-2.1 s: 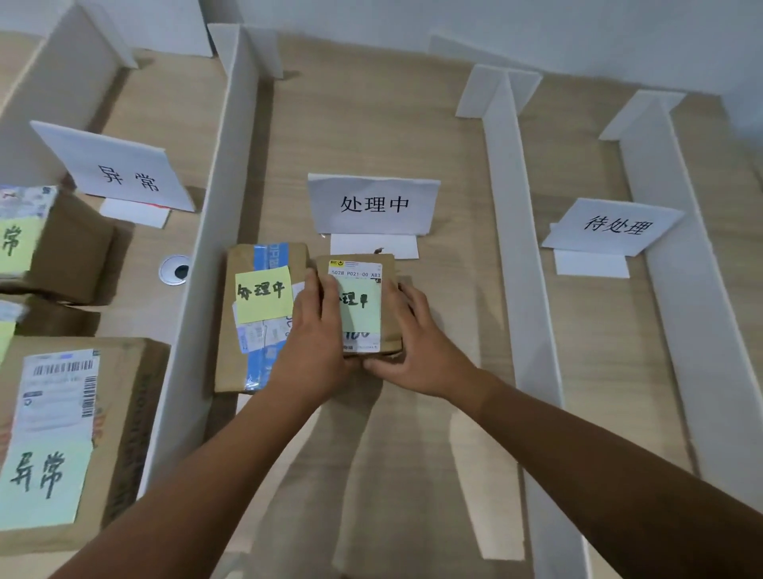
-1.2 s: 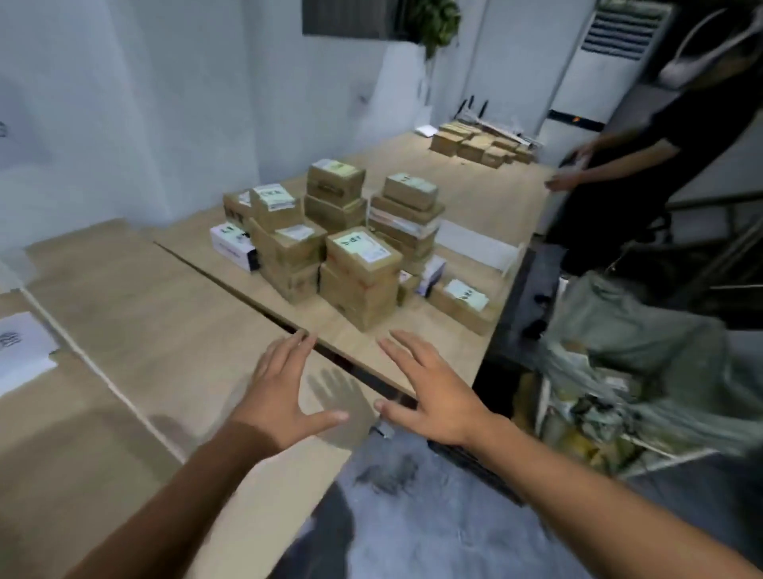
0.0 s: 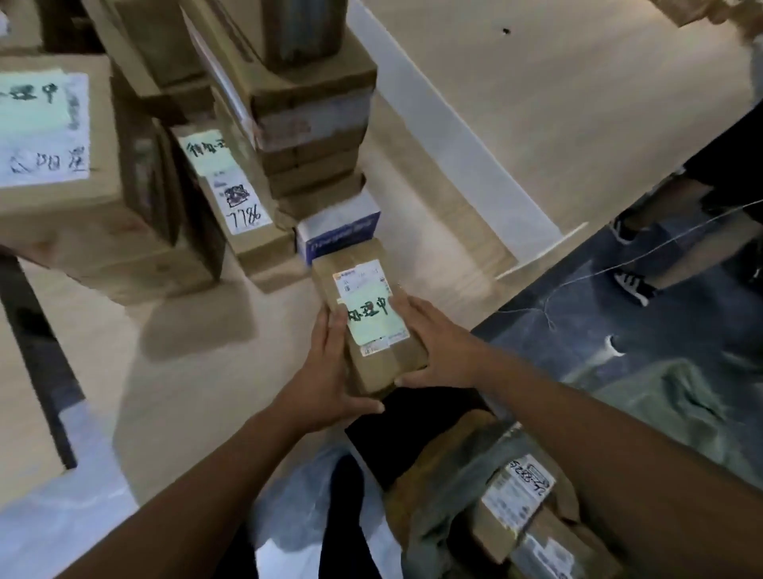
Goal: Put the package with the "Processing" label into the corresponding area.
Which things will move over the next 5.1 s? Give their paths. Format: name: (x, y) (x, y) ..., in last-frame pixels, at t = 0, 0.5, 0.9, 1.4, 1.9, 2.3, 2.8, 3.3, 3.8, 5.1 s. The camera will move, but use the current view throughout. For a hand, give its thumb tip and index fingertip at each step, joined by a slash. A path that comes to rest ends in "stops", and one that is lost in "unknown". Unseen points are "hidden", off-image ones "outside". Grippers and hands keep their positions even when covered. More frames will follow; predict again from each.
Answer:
oblong cardboard box with green Processing note: (370, 314) (293, 376) outside hidden hidden hidden outside outside stops
cardboard box with Processing note and handwritten white label: (60, 149) (60, 149) (60, 149) (60, 149) (60, 149) (60, 149) (60, 149) (60, 149) (60, 149) outside
left hand: (387, 404)/(336, 298) (300, 493)/(230, 366) unknown
right hand: (393, 382)/(392, 291) (333, 475)/(312, 349) outside unknown

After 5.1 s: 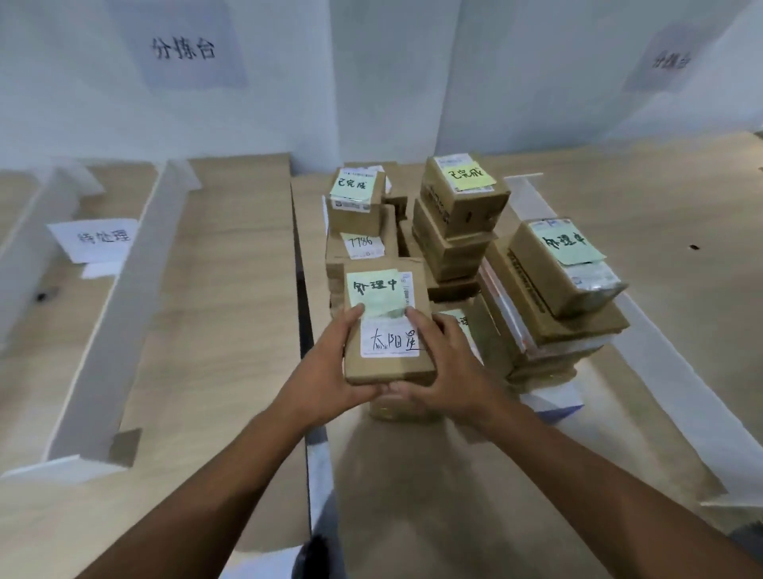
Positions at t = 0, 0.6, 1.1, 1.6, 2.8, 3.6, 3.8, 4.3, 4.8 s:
cardboard box with Processing note and handwritten white label: (387, 320) outside outside outside outside stops
small taped box with green Processing note: (566, 264) (566, 264) (566, 264) (566, 264) (566, 264) (566, 264) (566, 264) (562, 259) (547, 228)
left hand: (391, 390)/(366, 304) outside outside outside outside (256, 498)/(297, 355) (418, 404)/(418, 299) (582, 319)/(558, 241) (570, 277)/(537, 207)
right hand: (392, 385)/(409, 305) outside outside outside outside (334, 524)/(393, 446) (475, 430)/(528, 360) (577, 290)/(603, 242) (575, 268)/(578, 218)

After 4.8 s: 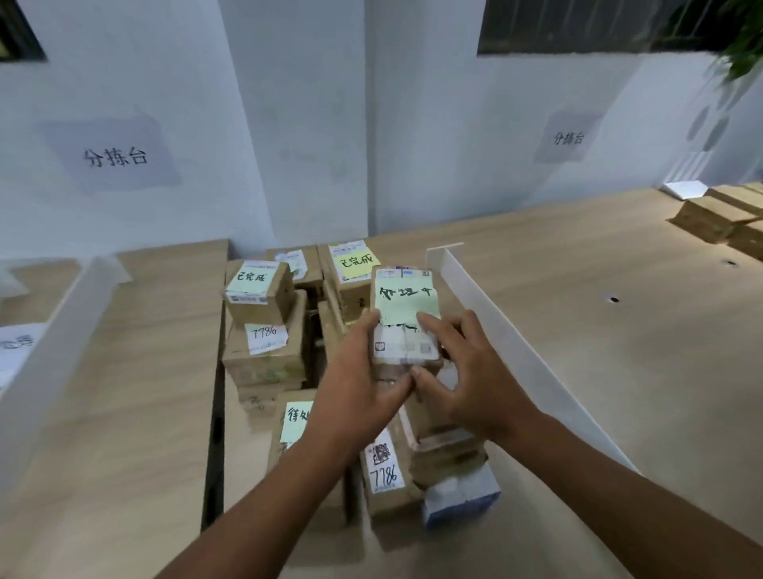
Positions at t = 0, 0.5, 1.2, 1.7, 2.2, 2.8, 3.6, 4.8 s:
small taped box with green Processing note: (404, 320) outside hidden outside outside outside hidden hidden
left hand: (415, 374)/(377, 306) outside unknown
right hand: (414, 366)/(421, 312) outside unknown

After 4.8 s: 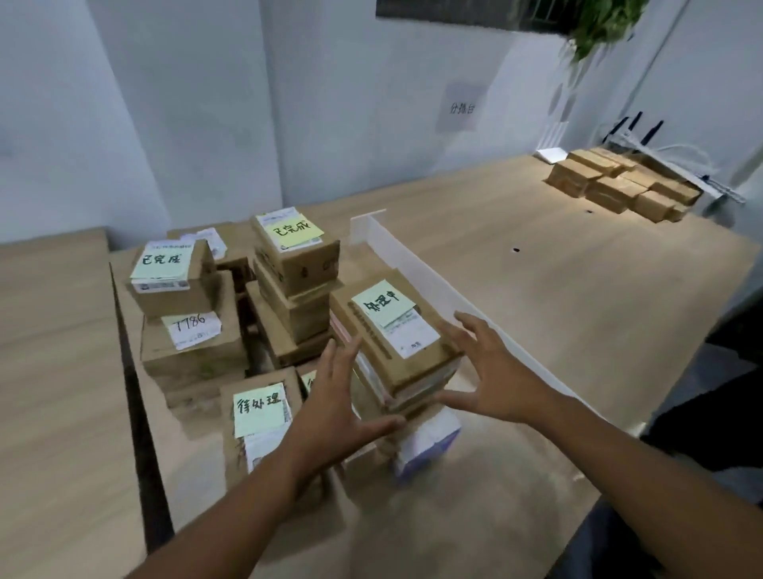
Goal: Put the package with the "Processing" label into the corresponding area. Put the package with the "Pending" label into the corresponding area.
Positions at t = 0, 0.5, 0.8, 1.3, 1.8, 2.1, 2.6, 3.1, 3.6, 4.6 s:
wide flat cardboard box with green Processing note: (395, 331) (401, 326) (260, 364) hidden hidden hidden hidden hidden outside hidden
left hand: (404, 424)/(360, 331) (412, 406)/(377, 330) (247, 500)/(187, 388) unknown
right hand: (432, 396)/(437, 315) (442, 383)/(427, 314) (297, 481)/(272, 343) unknown

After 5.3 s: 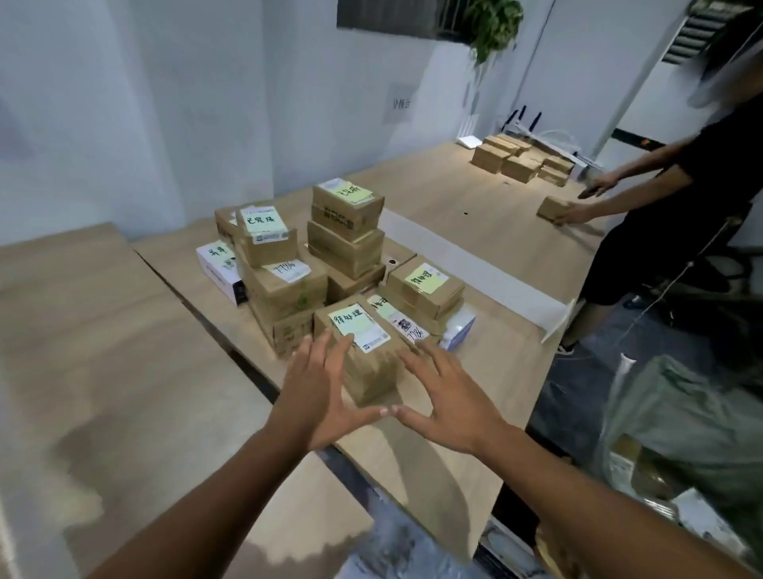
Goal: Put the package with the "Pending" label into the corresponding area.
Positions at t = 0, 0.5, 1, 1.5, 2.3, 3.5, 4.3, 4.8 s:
cardboard box with green Pending note: (359, 343) (360, 337) (329, 350) outside outside outside hidden hidden
left hand: (388, 408)/(347, 326) (392, 380)/(352, 330) (368, 390)/(317, 348) outside outside outside (379, 395)/(341, 337) (453, 328)/(414, 289)
right hand: (392, 403)/(401, 346) (387, 369)/(373, 319) (369, 388)/(336, 336) outside outside outside (402, 389)/(398, 337) (468, 320)/(464, 288)

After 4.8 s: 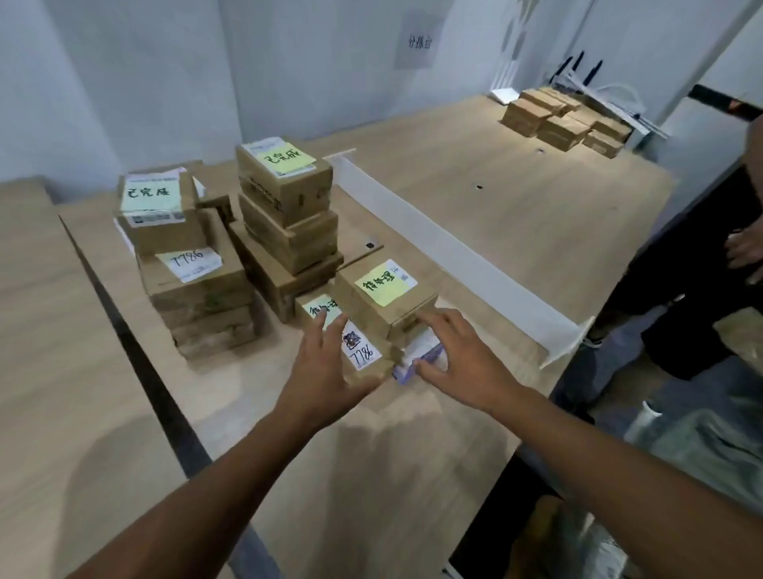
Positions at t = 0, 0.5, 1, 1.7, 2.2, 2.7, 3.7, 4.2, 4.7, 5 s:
flat square box with yellow Pending note: (385, 293) (387, 288) (366, 296) hidden hidden outside hidden hidden hidden hidden
left hand: (385, 376)/(342, 309) (407, 333)/(379, 291) (375, 354)/(341, 302) unknown
right hand: (415, 362)/(417, 313) (418, 319)/(407, 279) (390, 350)/(376, 287) outside outside outside outside (372, 431)/(373, 356) (413, 325)/(408, 292) (404, 325)/(402, 296)

